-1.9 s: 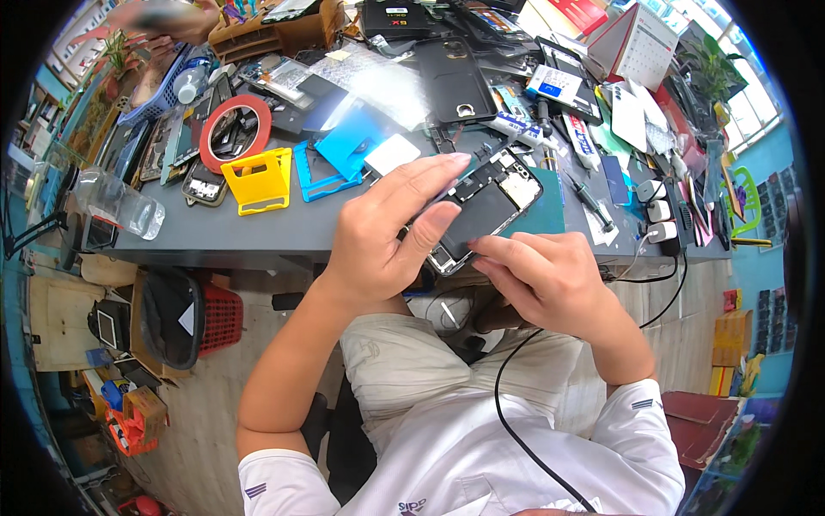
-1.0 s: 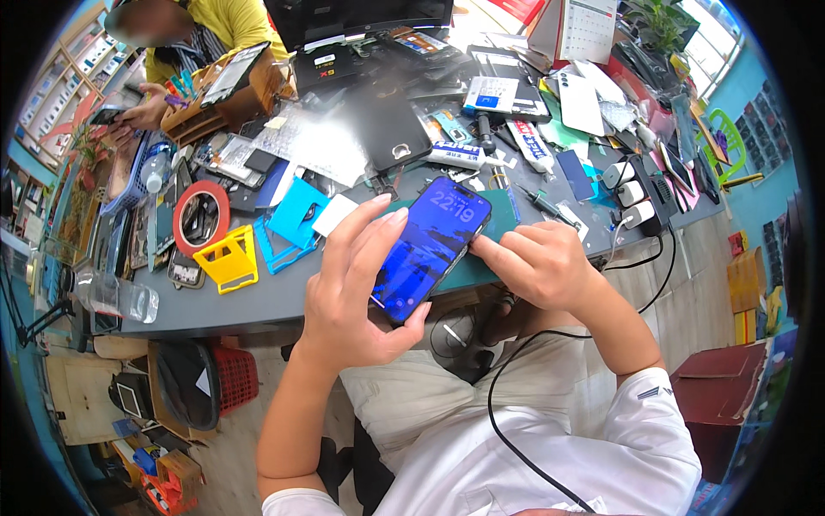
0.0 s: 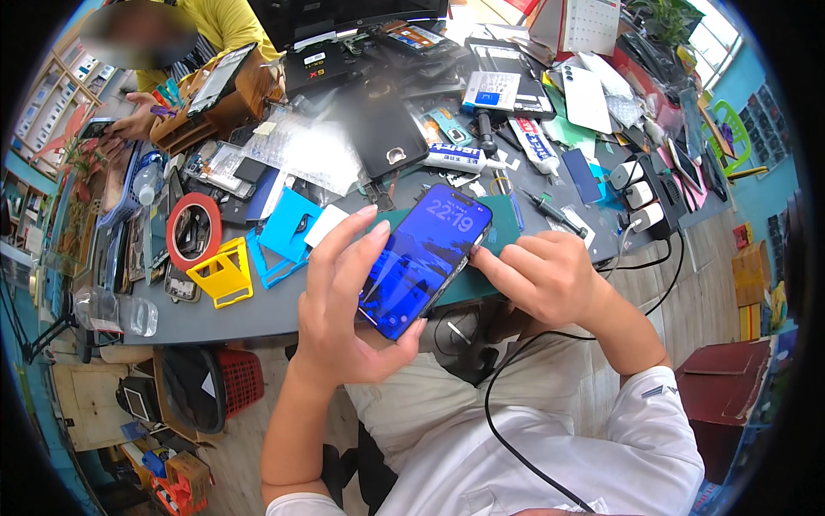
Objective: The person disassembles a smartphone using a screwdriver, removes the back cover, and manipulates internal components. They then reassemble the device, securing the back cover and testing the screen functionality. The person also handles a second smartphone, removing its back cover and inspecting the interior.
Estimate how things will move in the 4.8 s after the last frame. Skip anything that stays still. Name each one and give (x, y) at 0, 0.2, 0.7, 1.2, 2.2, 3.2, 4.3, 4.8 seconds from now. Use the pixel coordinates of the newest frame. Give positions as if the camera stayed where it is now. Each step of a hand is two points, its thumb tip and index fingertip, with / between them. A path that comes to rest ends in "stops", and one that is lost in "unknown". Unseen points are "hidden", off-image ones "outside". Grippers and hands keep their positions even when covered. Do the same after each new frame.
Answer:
black smartphone: (424, 261) (422, 261) (420, 264) (422, 259) (422, 252) (413, 241) (413, 271) (415, 269)
thin blue-handled pry tool: (514, 206) (514, 206) (514, 206) (514, 206) (498, 260) hidden hidden hidden
left hand: (409, 311)/(380, 226) (413, 308)/(378, 220) (406, 310)/(359, 211) (413, 309)/(360, 207) (345, 265)/(359, 200) (320, 268)/(342, 197) (339, 264)/(350, 198) (342, 270)/(348, 197)
right hand: (507, 281)/(484, 253) (504, 273)/(484, 252) (501, 269)/(485, 249) (500, 268)/(485, 249) (428, 343)/(425, 320) (398, 355)/(401, 342) (515, 213)/(515, 207) (532, 225)/(518, 208)

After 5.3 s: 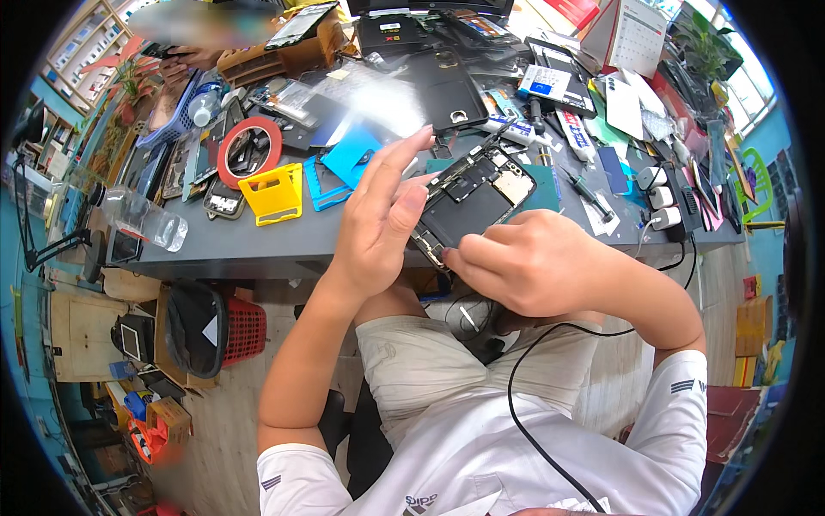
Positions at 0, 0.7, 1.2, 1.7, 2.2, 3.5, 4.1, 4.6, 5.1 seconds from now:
thin blue-handled pry tool: hidden hidden hidden hidden hidden hidden (549, 161) (552, 180) (552, 180)
left hand: (419, 187)/(427, 132) (427, 196)/(429, 133) (427, 196)/(425, 129) (424, 190)/(427, 128) (427, 188)/(428, 126) (440, 250)/(445, 160) (444, 258)/(450, 166) (462, 241)/(465, 148) (466, 230)/(443, 142)
right hand: (490, 278)/(484, 260) (469, 284)/(475, 261) (465, 275)/(467, 255) (481, 259)/(471, 243) (494, 237)/(498, 226) (538, 196)/(551, 192) (546, 193)/(556, 191) (568, 168)/(576, 163) (566, 165)/(587, 150)

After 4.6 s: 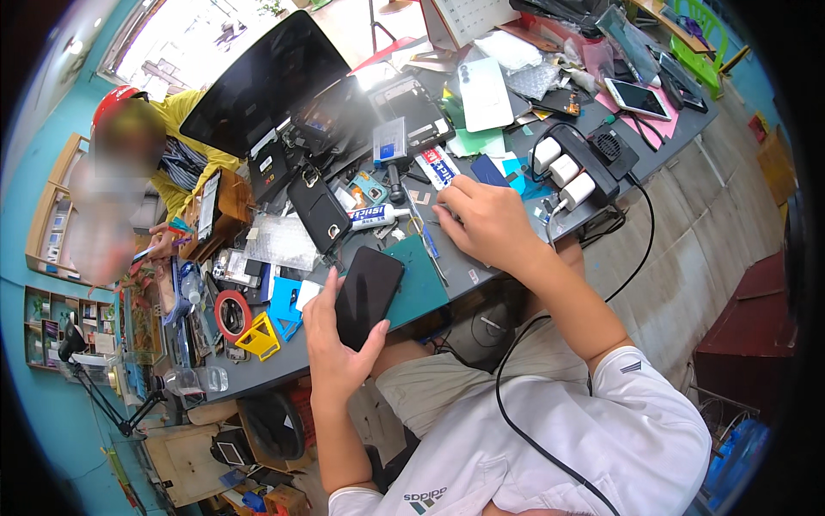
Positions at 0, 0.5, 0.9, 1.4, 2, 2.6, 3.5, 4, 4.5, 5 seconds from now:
black smartphone: (366, 297) (361, 290) (356, 291) (324, 278) (340, 270) (335, 269) (335, 278) (339, 275) (343, 279) (344, 287)
left hand: (378, 325)/(334, 271) (378, 315)/(329, 262) (380, 312)/(330, 269) (324, 269)/(306, 249) (291, 271)/(307, 254) (285, 283)/(325, 234) (294, 301)/(331, 242) (298, 303)/(323, 240) (312, 302)/(308, 242) (330, 291)/(315, 260)
right hand: (443, 211)/(446, 203) (434, 215)/(444, 189) (431, 220)/(438, 191) (430, 218)/(440, 184) (383, 308)/(368, 248) (375, 327)/(366, 243) (385, 327)/(361, 261) (392, 326)/(353, 280) (399, 324)/(352, 282) (398, 329)/(351, 293)

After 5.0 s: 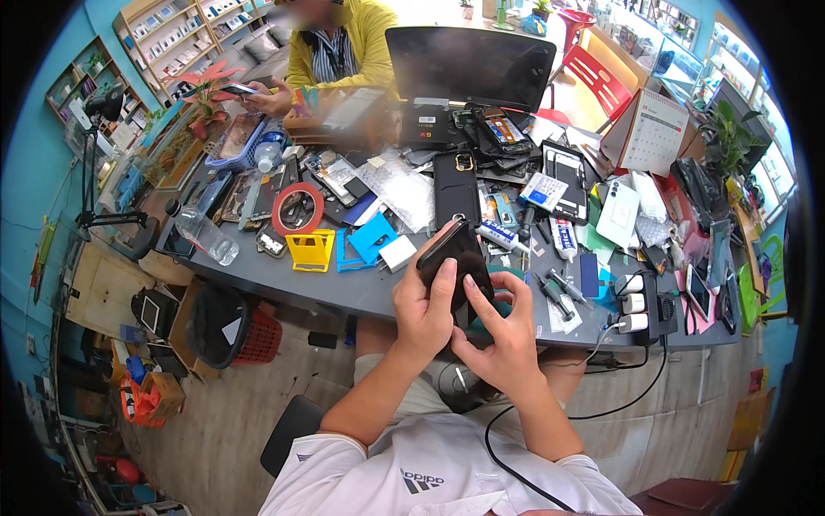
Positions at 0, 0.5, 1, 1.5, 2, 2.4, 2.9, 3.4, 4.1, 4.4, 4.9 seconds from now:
black smartphone: (455, 268) (458, 275) (447, 284) (446, 295) (447, 298) (451, 281) (467, 266) (470, 267) (448, 265) (399, 262) (409, 257)
left hand: (443, 263)/(445, 230) (448, 263)/(448, 239) (415, 258)/(436, 232) (462, 286)/(440, 259) (461, 289)/(442, 263) (466, 267)/(452, 248) (465, 272)/(463, 255) (470, 273)/(468, 256) (433, 248)/(449, 243) (395, 254)/(416, 229) (401, 247)/(414, 222)
right hand: (459, 332)/(467, 279) (458, 332)/(468, 280) (475, 306)/(487, 273) (471, 319)/(480, 299) (481, 319)/(481, 304) (468, 320)/(476, 294) (481, 316)/(479, 276) (484, 316)/(488, 274) (494, 294)/(469, 269) (503, 302)/(493, 290) (509, 296)/(512, 291)

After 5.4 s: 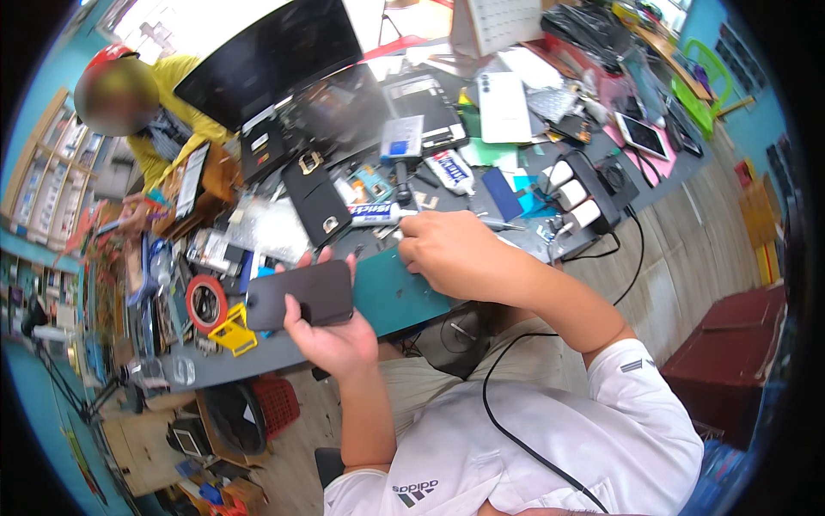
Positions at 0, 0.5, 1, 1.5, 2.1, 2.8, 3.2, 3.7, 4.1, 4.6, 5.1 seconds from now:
black smartphone: (300, 295) (301, 294) (303, 296) (327, 299) (350, 302) (347, 306) (345, 307) (334, 310) (324, 301) stops
left hand: (287, 299)/(286, 265) (292, 296)/(291, 263) (291, 297)/(293, 261) (309, 300)/(329, 263) (330, 297)/(348, 266) (331, 300)/(350, 264) (337, 303)/(343, 263) (332, 311)/(326, 272) (325, 296)/(334, 259) (328, 295)/(299, 258) (333, 298)/(298, 255)
right hand: (427, 268)/(418, 259) (410, 279)/(404, 266) (372, 274)/(376, 262) (399, 285)/(402, 272) (417, 295)/(418, 285) (404, 300)/(404, 293) (409, 300)/(408, 292) (405, 306)/(405, 292) (395, 296)/(391, 283) (387, 281)/(391, 276) (392, 282)/(394, 275)

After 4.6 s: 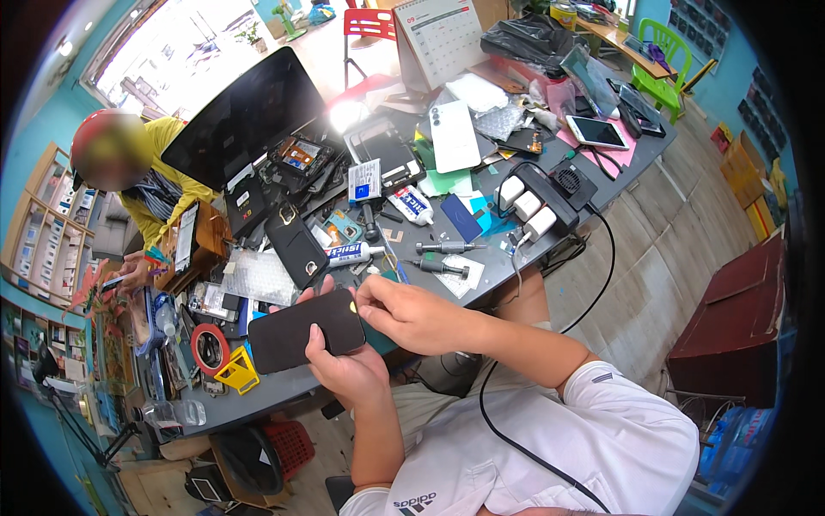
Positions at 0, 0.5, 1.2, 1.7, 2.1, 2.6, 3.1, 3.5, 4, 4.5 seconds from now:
left hand: (313, 328)/(286, 300) (317, 330)/(285, 297) (319, 334)/(276, 301) (326, 336)/(264, 305) (324, 333)/(265, 305) (325, 340)/(268, 306) (334, 339)/(267, 310) (328, 334)/(276, 303) (309, 315)/(296, 291) (314, 314)/(307, 287)
right hand: (363, 311)/(367, 307) (368, 311)/(370, 305) (365, 312)/(367, 307) (364, 309)/(366, 307) (366, 309)/(367, 306) (362, 308)/(362, 306) (366, 304)/(366, 308) (369, 305)/(370, 311) (381, 275)/(392, 272) (438, 270)/(445, 255)

